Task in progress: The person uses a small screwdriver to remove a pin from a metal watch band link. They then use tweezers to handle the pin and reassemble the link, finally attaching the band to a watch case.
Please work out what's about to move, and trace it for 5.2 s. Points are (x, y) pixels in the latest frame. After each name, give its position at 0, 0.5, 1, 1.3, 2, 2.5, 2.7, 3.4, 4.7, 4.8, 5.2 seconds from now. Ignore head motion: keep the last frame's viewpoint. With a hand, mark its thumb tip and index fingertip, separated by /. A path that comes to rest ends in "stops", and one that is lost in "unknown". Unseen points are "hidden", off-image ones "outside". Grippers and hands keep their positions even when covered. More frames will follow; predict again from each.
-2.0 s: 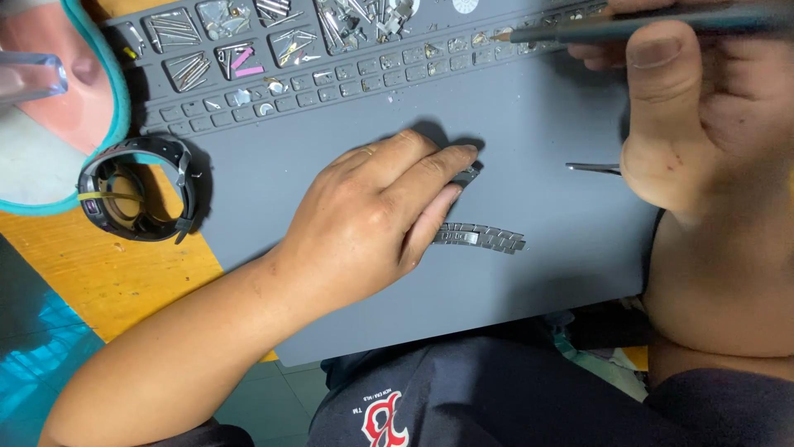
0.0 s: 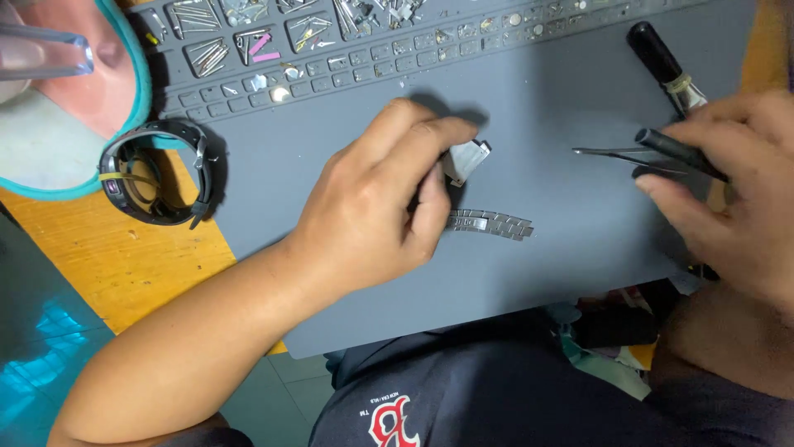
dark precision screwdriver: (682, 151) (664, 173) (629, 213) (594, 181) (575, 177) stops
steel tweezers: (633, 158) (695, 57) (554, 223) (538, 220) (683, 52) (611, 41) (612, 43) (615, 42) (620, 125) (616, 148) (597, 166)
rectangular metal watch case: (465, 159) (484, 156) (472, 145) (472, 145) (480, 144) (475, 153) (475, 154) (476, 153) (480, 144) (479, 141) (481, 134)
left hand: (437, 163)/(469, 123) (472, 183)/(487, 167) (518, 232)/(516, 151) (483, 183)/(495, 166) (488, 168)/(455, 167) (492, 179)/(421, 164) (487, 175)/(424, 162) (488, 170)/(430, 158) (475, 153)/(455, 120) (474, 152)/(453, 120) (478, 143)/(466, 113)
right hand: (651, 174)/(662, 145) (691, 59)/(679, 50) (520, 242)/(555, 208) (598, 192)/(582, 170) (597, 54)/(622, 37) (556, 32)/(569, 24) (556, 29)/(567, 29) (558, 29)/(567, 35) (550, 113)/(557, 107) (548, 139)/(551, 131) (532, 156)/(537, 144)

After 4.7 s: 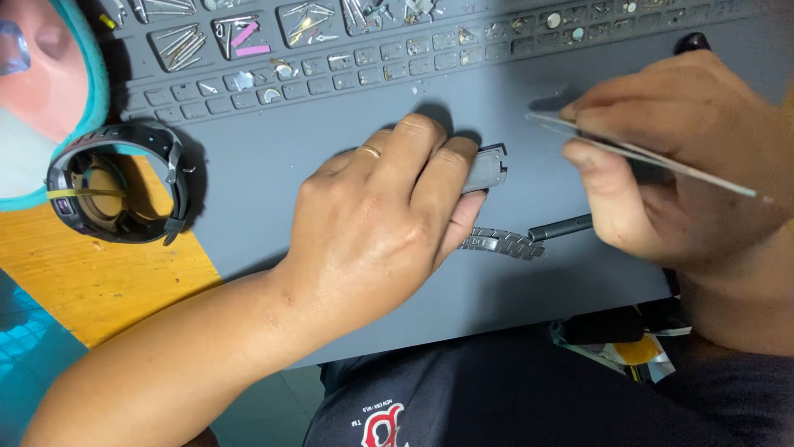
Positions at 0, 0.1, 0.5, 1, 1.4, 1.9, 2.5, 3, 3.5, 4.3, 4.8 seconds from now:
steel tweezers: (648, 156) (639, 181) (612, 195) (607, 183) (611, 185) (605, 187) (687, 113) (698, 115) (654, 52) (638, 48) (629, 46)
rectangular metal watch case: (485, 168) (485, 165) (488, 160) (496, 157) (504, 165) (503, 168) (499, 157) (494, 161) (493, 169) stops
left hand: (481, 183)/(458, 142) (479, 182)/(457, 142) (486, 179)/(473, 137) (495, 187)/(499, 87) (487, 160)/(520, 100) (491, 167)/(516, 101) (485, 171)/(499, 103) (482, 180)/(477, 137) (477, 189)/(478, 145) (473, 184)/(477, 142) (472, 184)/(477, 142)
right hand: (568, 136)/(576, 128) (564, 166)/(566, 155) (542, 181)/(548, 164) (543, 172)/(554, 139) (541, 173)/(547, 145) (539, 168)/(554, 141) (635, 114)/(659, 80) (635, 117)/(672, 77) (580, 49)/(590, 26) unknown

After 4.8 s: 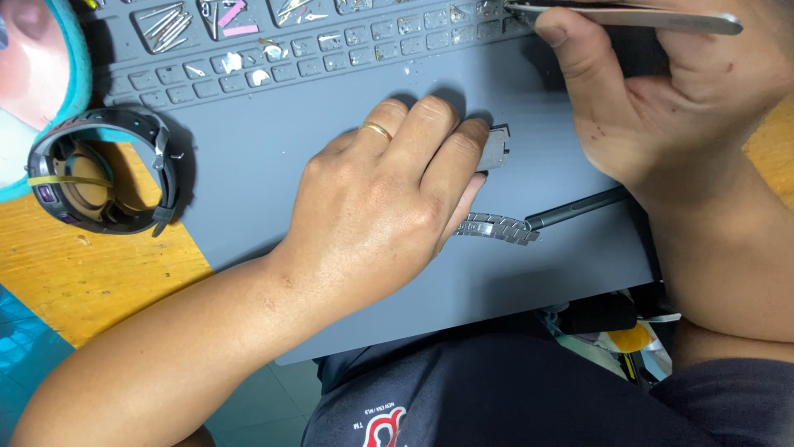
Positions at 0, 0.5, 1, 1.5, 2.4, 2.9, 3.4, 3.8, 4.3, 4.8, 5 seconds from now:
steel tweezers: (623, 16) (653, 19) (629, 91) (605, 114) (626, 187) (636, 181) (628, 184) (623, 189) (616, 205) (632, 198) (656, 161)
rectangular metal watch case: (493, 148) (488, 147) (487, 148) (487, 147) (479, 135) (489, 134) (484, 135) (481, 135) (480, 132) stops
left hand: (470, 164)/(474, 119) (475, 163)/(457, 123) (486, 166)/(447, 143) (484, 165)/(454, 128) (469, 150)/(463, 105) (485, 145)/(474, 102) (478, 143)/(470, 106) (476, 144)/(467, 107) (474, 143)/(464, 104) stops
right hand: (555, 1)/(573, 2) (595, 15)/(599, 11) (537, 86)/(570, 65) (530, 100)/(552, 82) (551, 163)/(567, 161) (561, 177)/(573, 169) (555, 175)/(570, 171) (554, 183)/(567, 172) (554, 200)/(557, 179) (586, 207)/(607, 174) (622, 179)/(616, 152)

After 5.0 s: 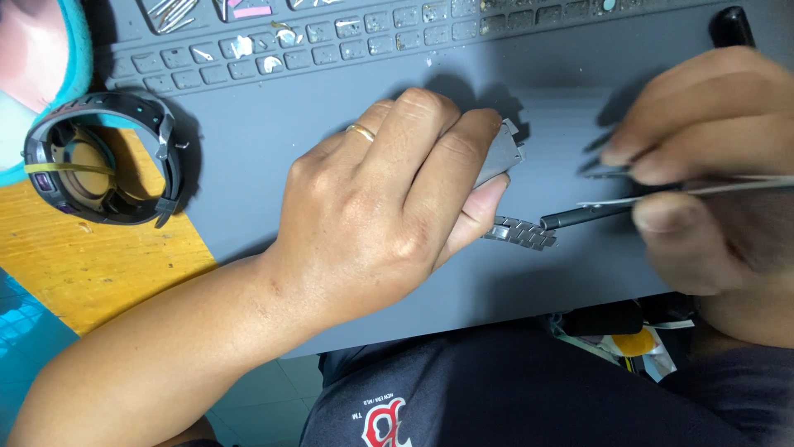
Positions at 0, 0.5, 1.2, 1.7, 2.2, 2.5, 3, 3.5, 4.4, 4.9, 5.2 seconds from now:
dark precision screwdriver: (591, 214) (591, 214) (591, 214) (591, 214) (591, 214) (591, 214) (566, 231) (672, 241) (740, 256) (735, 272) (734, 277)
steel tweezers: (689, 189) (644, 252) (640, 267) (600, 277) (656, 267) (662, 110) (656, 105) stops
rectangular metal watch case: (501, 150) (497, 149) (497, 151) (498, 150) (498, 151) (497, 154) (494, 153) (501, 173) (502, 163) (501, 157) (502, 156)
left hand: (496, 163)/(483, 119) (498, 172)/(482, 108) (501, 173)/(480, 113) (507, 166)/(481, 117) (495, 175)/(481, 117) (498, 167)/(477, 120) (489, 168)/(479, 118) (463, 202)/(507, 128) (488, 197)/(505, 164) stops
right hand: (649, 206)/(644, 176) (593, 243)/(582, 216) (592, 263)/(582, 224) (565, 272)/(567, 230) (607, 258)/(591, 214) (600, 130)/(634, 138) (570, 231)/(566, 213) (628, 209)/(611, 208) (748, 259)/(717, 180) (728, 272)/(705, 193) (740, 289)/(704, 200)

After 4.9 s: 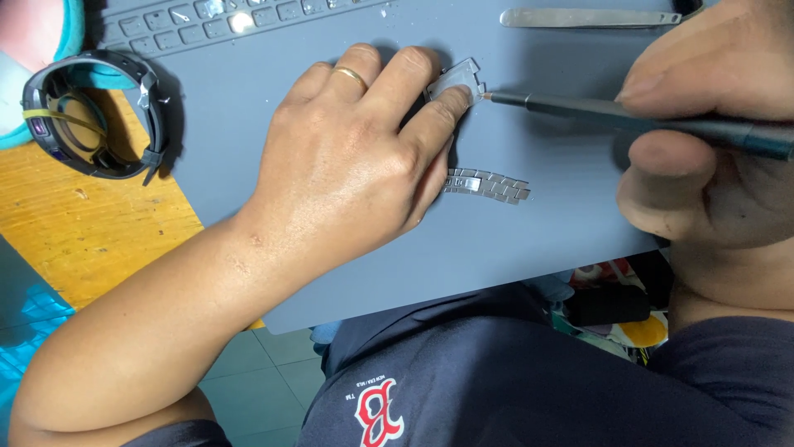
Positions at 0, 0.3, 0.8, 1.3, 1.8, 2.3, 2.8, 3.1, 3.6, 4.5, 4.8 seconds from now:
dark precision screwdriver: (645, 119) (643, 120) (632, 119) (623, 132) (638, 121) (663, 112) (664, 112) (663, 115) (712, 112) (605, 167) (589, 153)
rectangular metal watch case: (455, 82) (456, 81) (457, 82) (461, 85) (461, 86) (462, 85) (462, 83) (462, 81) (466, 96) (471, 120) (468, 119)
left hand: (445, 130)/(457, 85) (446, 127)/(458, 84) (453, 125)/(457, 85) (445, 107)/(466, 89) (437, 106)/(464, 90) (436, 105)/(465, 88) (463, 100)/(478, 71) (502, 113)/(490, 69) (504, 113)/(486, 86) (480, 146)/(470, 82) (478, 148)/(464, 84)
right hand: (656, 144)/(638, 89) (666, 154)/(638, 97) (638, 140)/(627, 97) (552, 132)/(589, 84) (545, 138)/(642, 125) (560, 70)/(631, 124) (532, 91)/(669, 141) (535, 93)/(645, 128) (519, 107)/(716, 6) (617, 125)/(716, 135) (588, 120)/(711, 109)

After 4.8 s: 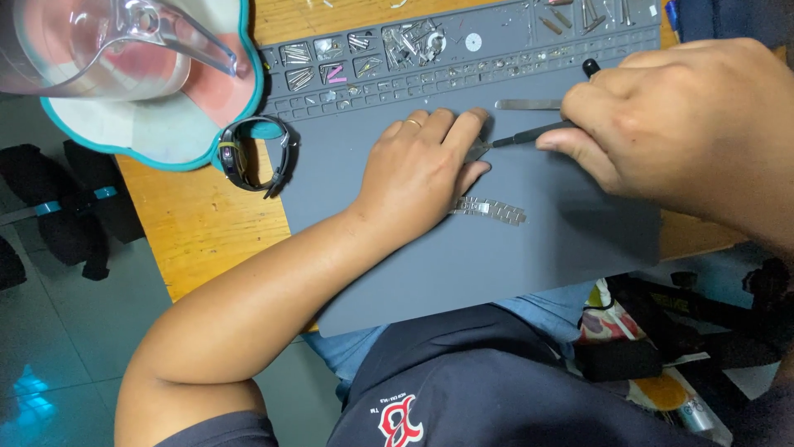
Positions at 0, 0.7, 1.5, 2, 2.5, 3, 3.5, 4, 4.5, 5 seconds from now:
dark precision screwdriver: (540, 133) (549, 123) hidden hidden (588, 24) (612, 141) (624, 172) (635, 203) (611, 168) (604, 132)
left hand: (485, 168)/(474, 126) (489, 166)/(474, 126) (486, 164)/(469, 125) (482, 165)/(467, 128) (480, 159)/(488, 122) (493, 161)/(497, 118) (481, 153)/(485, 122) (479, 159)/(484, 119) (494, 156)/(469, 124) (483, 151)/(470, 127)
right hand: (547, 139)/(612, 129) (548, 136)/(589, 109) unknown

